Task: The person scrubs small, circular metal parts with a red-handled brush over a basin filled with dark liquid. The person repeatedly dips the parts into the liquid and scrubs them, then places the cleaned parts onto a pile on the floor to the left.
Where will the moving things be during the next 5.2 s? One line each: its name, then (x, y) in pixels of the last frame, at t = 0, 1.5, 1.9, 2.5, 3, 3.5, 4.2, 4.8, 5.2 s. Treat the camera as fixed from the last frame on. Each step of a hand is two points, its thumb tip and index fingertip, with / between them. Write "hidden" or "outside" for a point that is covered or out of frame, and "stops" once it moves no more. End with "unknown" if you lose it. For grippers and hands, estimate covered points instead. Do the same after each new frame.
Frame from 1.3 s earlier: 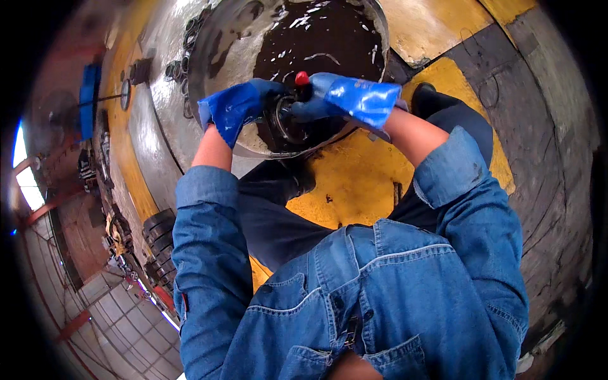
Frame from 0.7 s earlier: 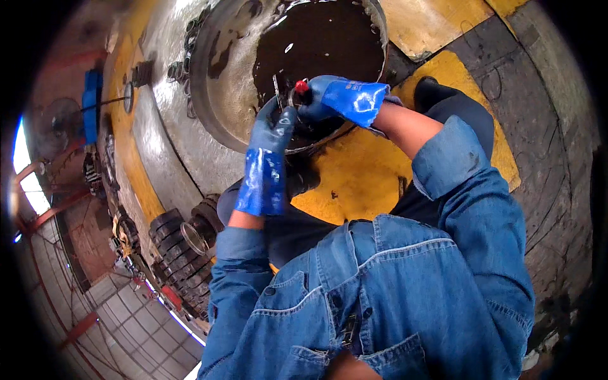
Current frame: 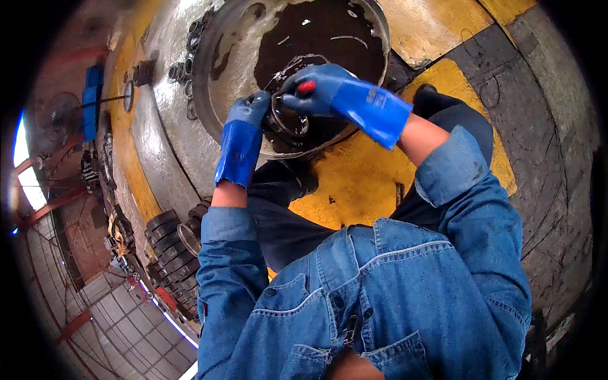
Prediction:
red-handled brush: (300, 91) (315, 73) (308, 78) (307, 79) (306, 99) (314, 92) (302, 102) (303, 99) (314, 84)
circular metal part with flange: (287, 116) (299, 112) (288, 96) (289, 107) (292, 113) (287, 110) (282, 107) (279, 104) (279, 96)
left hand: (265, 92)/(273, 100) (280, 112)/(296, 94) (280, 100)/(272, 83) (275, 97)/(270, 90) (276, 89)/(276, 91) (288, 80)/(288, 91) (283, 78)/(287, 89) (277, 107)/(276, 104) (274, 87)/(272, 88)
right hand: (290, 100)/(289, 91) (305, 91)/(317, 92) (298, 93)/(296, 96) (297, 88)/(294, 93) (299, 103)/(296, 96) (303, 103)/(302, 106) (304, 113)/(308, 109) (306, 112)/(312, 103) (302, 100)/(307, 99)

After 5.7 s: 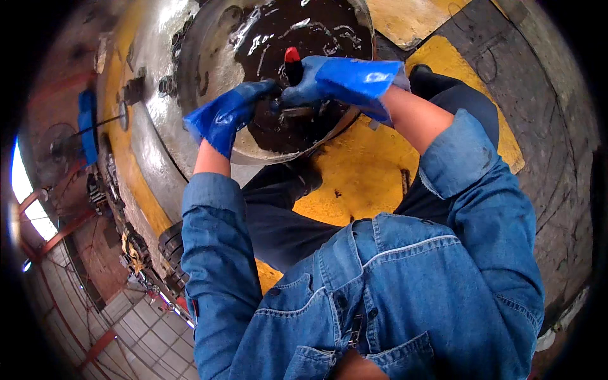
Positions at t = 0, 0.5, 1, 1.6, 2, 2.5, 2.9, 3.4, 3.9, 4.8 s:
red-handled brush: (295, 79) (295, 97) (295, 90) (294, 54) (297, 59) (299, 65) (299, 110) (301, 89) (295, 106) (295, 90)
circular metal part with flange: (275, 106) (278, 108) (274, 106) (281, 111) (278, 105) (277, 112) (276, 121) (276, 118) (276, 120) (275, 105)
left hand: (276, 85)/(281, 89) (274, 92)/(282, 95) (276, 112)/(273, 109) (283, 110)/(284, 104) (275, 104)/(277, 96) (269, 101)/(272, 97) (254, 97)/(261, 98) (263, 99)/(268, 100) (272, 90)/(277, 92) (273, 111)/(265, 103)
right hand: (284, 101)/(295, 95) (299, 109)/(308, 101) (300, 110)/(305, 99) (271, 66)/(276, 66) (275, 75)/(281, 73) (289, 84)/(303, 81) (291, 106)/(282, 98) (292, 109)/(298, 105) (296, 115)/(295, 106) (289, 92)/(296, 86)

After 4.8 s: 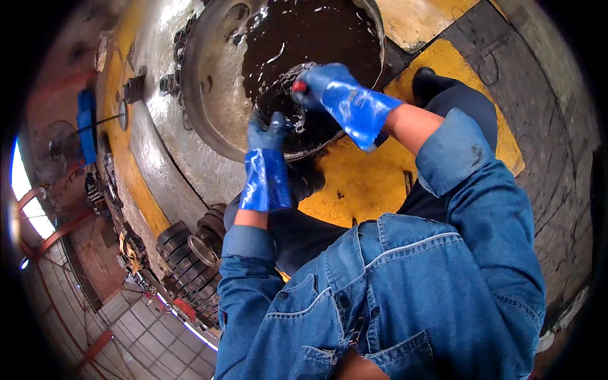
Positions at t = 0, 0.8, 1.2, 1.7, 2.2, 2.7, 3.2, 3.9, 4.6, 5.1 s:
red-handled brush: (300, 91) (286, 75) (291, 123) (316, 63) (301, 54) (316, 50) (291, 68) (304, 87) (303, 43) (312, 71)
circular metal part with flange: (280, 106) (275, 123) (278, 136) (280, 119) (282, 114) (281, 108) (280, 115) (281, 118) (284, 106) (256, 116)
left hand: (278, 112)/(270, 104) (260, 110)/(264, 106) (261, 106)/(264, 104) (270, 102)/(272, 97) (266, 106)/(269, 98) (265, 99)/(266, 93) (248, 95)/(268, 98) (259, 99)/(267, 97) (265, 97)/(272, 97) (265, 102)/(268, 102)
right hand: (295, 93)/(301, 88) (277, 84)/(285, 81) (276, 118)/(275, 109) (307, 79)/(313, 79) (284, 63)/(287, 62) (299, 55)/(311, 59) (282, 86)/(275, 91) (293, 100)/(290, 104) (284, 51)/(291, 56) (300, 83)/(304, 83)

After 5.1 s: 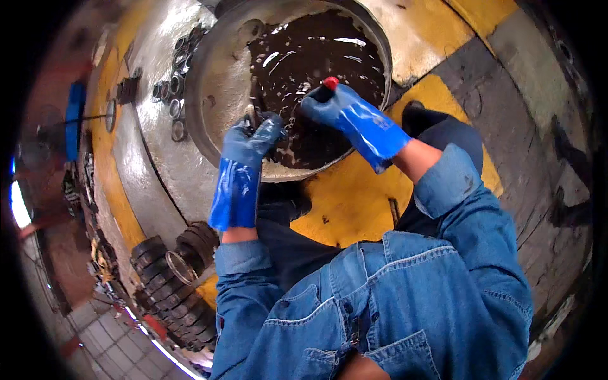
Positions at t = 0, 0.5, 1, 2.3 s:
red-handled brush: (321, 94) (334, 113) (336, 109) (345, 109)
circular metal part with flange: (263, 131) (271, 136) (265, 109) (271, 106)
left hand: (275, 118)/(275, 119) (284, 131)/(284, 131) (282, 124)/(279, 125) (283, 118)/(279, 120)
right hand: (309, 104)/(310, 105) (327, 113)/(328, 106) (328, 109)/(330, 105) (333, 108)/(333, 102)

